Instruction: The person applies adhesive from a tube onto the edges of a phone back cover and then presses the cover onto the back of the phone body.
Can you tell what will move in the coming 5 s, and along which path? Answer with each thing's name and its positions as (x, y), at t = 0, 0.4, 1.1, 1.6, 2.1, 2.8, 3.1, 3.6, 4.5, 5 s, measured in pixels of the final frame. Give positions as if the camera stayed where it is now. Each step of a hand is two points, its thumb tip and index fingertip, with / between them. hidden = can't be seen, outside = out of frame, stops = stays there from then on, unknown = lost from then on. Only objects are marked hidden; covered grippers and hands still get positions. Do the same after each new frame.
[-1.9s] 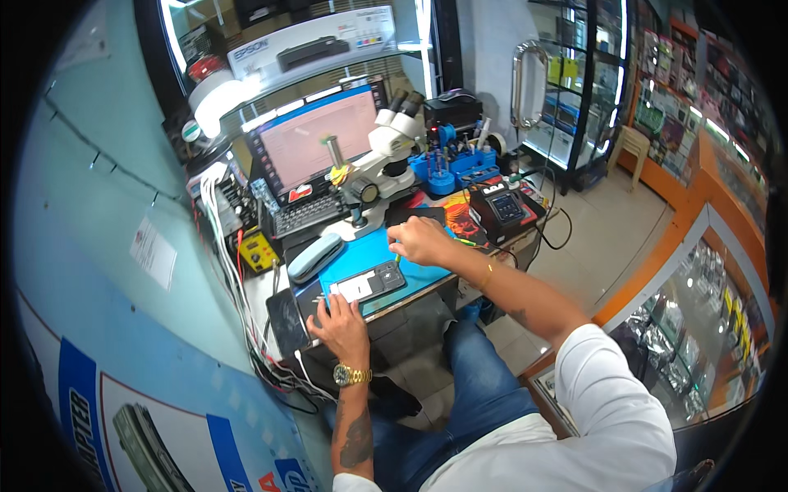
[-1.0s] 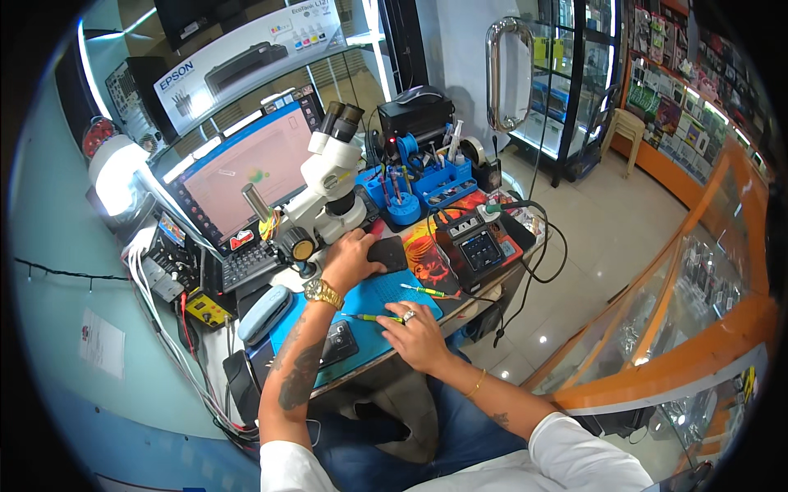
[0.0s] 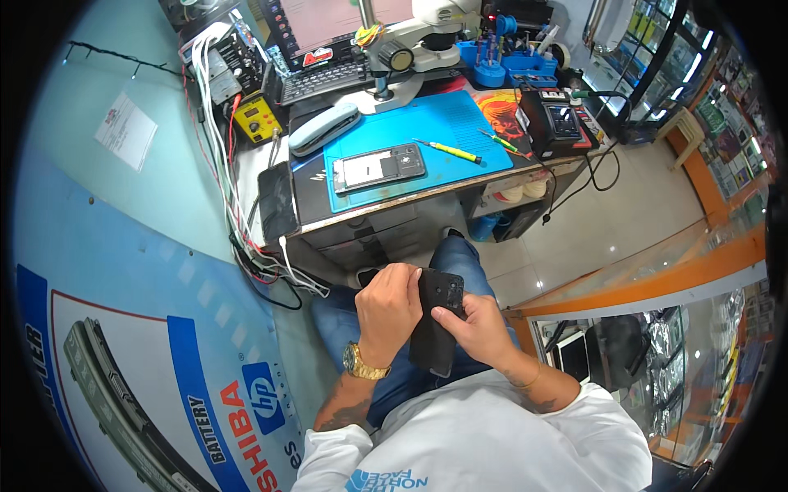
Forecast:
black phone back cover: (437, 322) (465, 315) (448, 297) (453, 307) (473, 301) (454, 274) (425, 257) (424, 257) (383, 165) (381, 157)
left hand: (415, 271)/(412, 275) (408, 271)/(413, 279) (421, 281)/(419, 280) (413, 273)/(410, 274) (402, 248)/(407, 271) (430, 305)/(436, 310) (411, 297)/(419, 303) (404, 297)/(415, 303) (353, 182)/(354, 189) (338, 167)/(342, 169)
right hand: (437, 311)/(439, 311) (467, 301)/(461, 299) (451, 312)/(457, 300) (457, 312)/(463, 308) (475, 287)/(464, 281) (469, 241)/(459, 250) (455, 289)/(457, 293) (455, 290)/(453, 300) (528, 3)/(534, 8) outside

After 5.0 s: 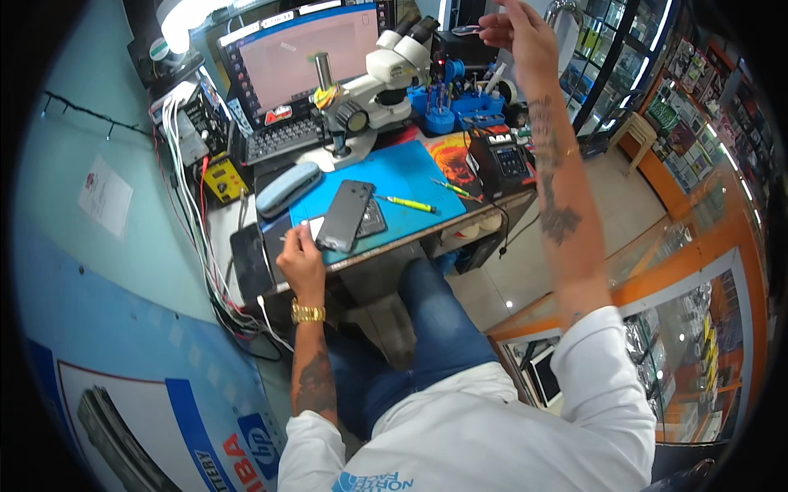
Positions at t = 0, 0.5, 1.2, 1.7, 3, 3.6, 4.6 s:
white and red adhesive tube: hidden hidden hidden hidden (450, 313) (439, 279) (481, 277)
small white tube cap: hidden hidden hidden hidden hidden (413, 338) (392, 264)
left hand: (307, 227)/(311, 229) (359, 312)/(412, 295) (346, 302)/(380, 301) (322, 287)/(323, 283) (329, 287)/(332, 283) (395, 316)/(395, 305) (383, 248)/(381, 279)
right hand: (513, 15)/(496, 9) (402, 318)/(389, 295) (440, 291)/(417, 295) (418, 328)/(407, 325) (452, 338)/(433, 315) (447, 285)/(429, 279) (465, 286)/(475, 251)

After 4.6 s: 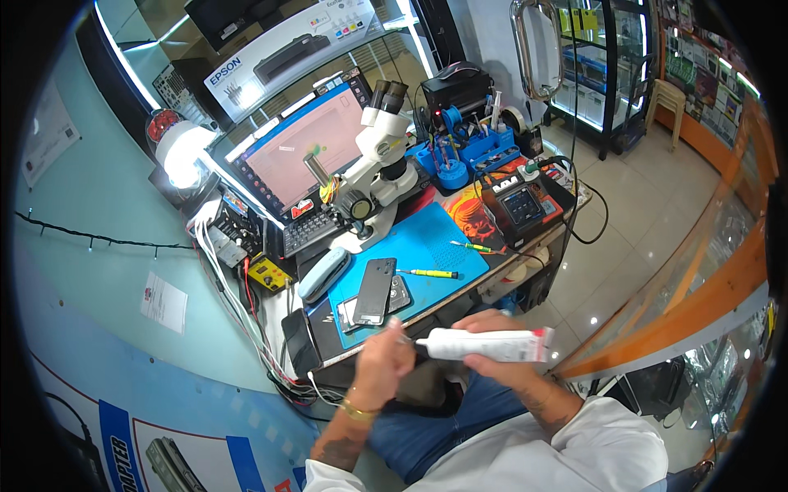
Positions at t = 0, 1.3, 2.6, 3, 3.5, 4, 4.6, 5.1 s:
black phone back cover: (376, 292) (390, 332) (421, 384) (389, 388) (409, 369) (388, 360) (394, 369) (430, 382)
white and red adhesive tube: (485, 344) (412, 276) (494, 270) (412, 337) (404, 333) (405, 324) (497, 311) (442, 391)
small white tube cap: (405, 339) (419, 231) stops
left hand: (394, 327)/(397, 353) (397, 316)/(394, 305) (403, 372)/(406, 349) (361, 376)/(366, 366) (350, 365)/(359, 361) (355, 357)/(380, 336) (370, 364)/(397, 340) (405, 368)/(437, 354)
right hand: (470, 355)/(475, 320) (415, 292)/(402, 265) (481, 249)/(475, 231) (397, 352)/(396, 336) (398, 356)/(388, 346) (382, 337)/(383, 332) (512, 256)/(484, 271) (450, 396)/(441, 369)

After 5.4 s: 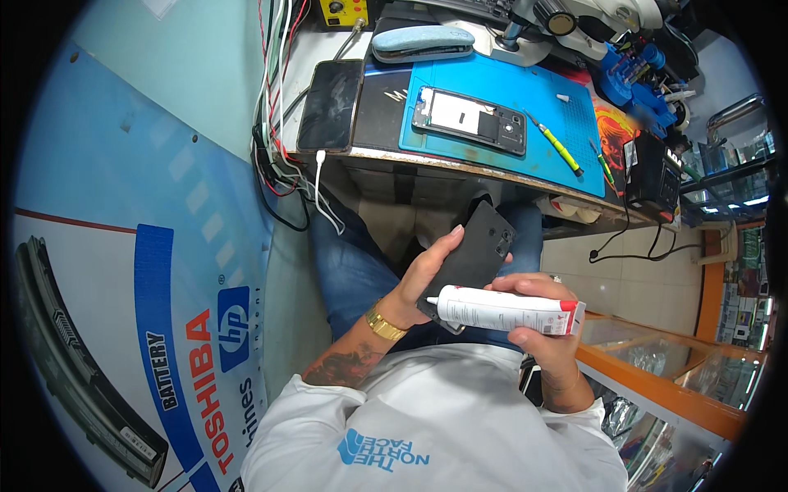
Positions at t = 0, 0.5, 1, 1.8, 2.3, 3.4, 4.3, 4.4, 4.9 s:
white and red adhesive tube: (507, 311) (525, 319) (517, 317) (516, 315) (521, 309) (533, 286) (544, 268) (539, 281) (551, 263)
right hand: (503, 335)/(520, 286) (509, 337)/(528, 292) (502, 334)/(523, 297) (506, 328)/(525, 293) (512, 319)/(530, 285) (524, 298)/(545, 265) (536, 280)/(556, 250) (535, 284)/(555, 253) (544, 271)/(564, 241)

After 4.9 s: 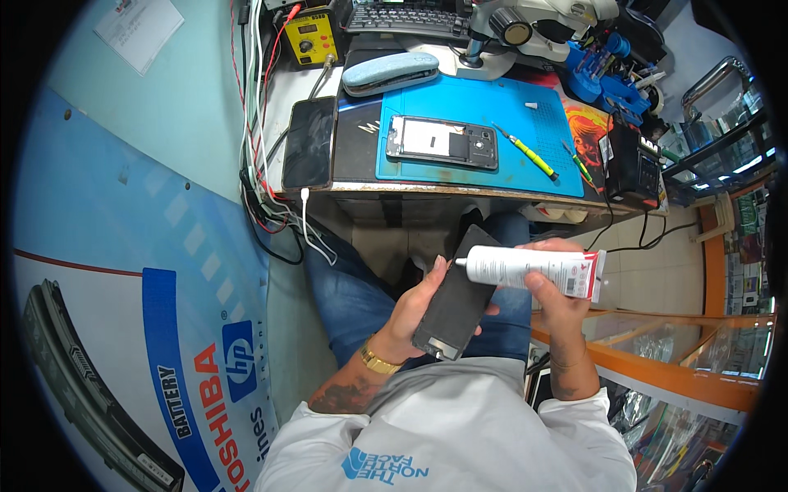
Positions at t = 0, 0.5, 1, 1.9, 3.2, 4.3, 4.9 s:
black phone back cover: (458, 293) (458, 301) (459, 305) hidden (446, 305) (439, 301) (439, 300)
white and red adhesive tube: (532, 269) (545, 264) (552, 261) (551, 258) (552, 262) (557, 273) (556, 273)
right hand: (525, 277)/(542, 246) (540, 271)/(556, 240) (546, 269)/(564, 237) (546, 264)/(564, 234) (546, 268)/(562, 242) (553, 277)/(567, 252) (552, 279)/(566, 254)

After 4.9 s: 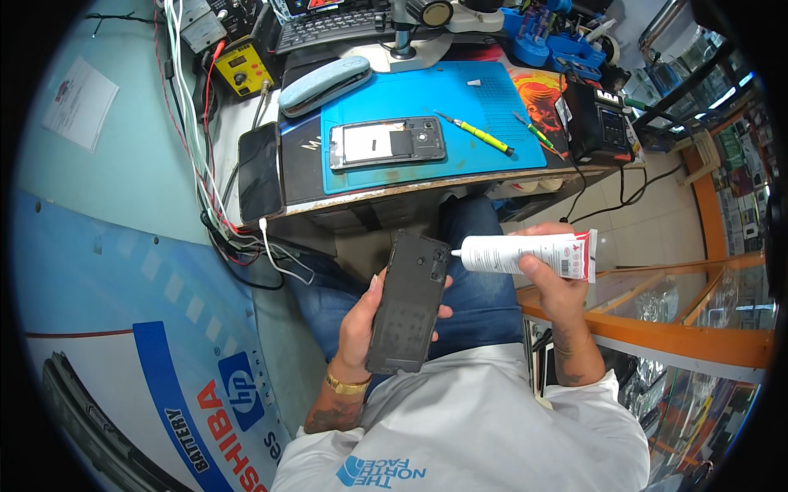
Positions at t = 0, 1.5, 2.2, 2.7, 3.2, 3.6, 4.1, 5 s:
black phone back cover: (409, 303) (406, 300) (407, 298) (406, 294) (405, 294) (402, 289) (401, 289) (422, 283)
white and red adhesive tube: (526, 255) (521, 271) (518, 295) (516, 304) (507, 324) (503, 330) (497, 347) (493, 347)
left hand: (376, 276)/(420, 258) (372, 276)/(415, 256) (371, 271)/(413, 251) (370, 268)/(414, 249) (370, 266)/(410, 243) (366, 261)/(408, 241) (363, 260)/(407, 240) (388, 254)/(430, 236)
right hand: (522, 261)/(533, 232) (513, 279)/(525, 247) (508, 306)/(522, 271) (505, 318)/(517, 283) (495, 338)/(502, 306) (491, 346)/(501, 311) (483, 366)/(491, 331) (478, 367)/(488, 327)

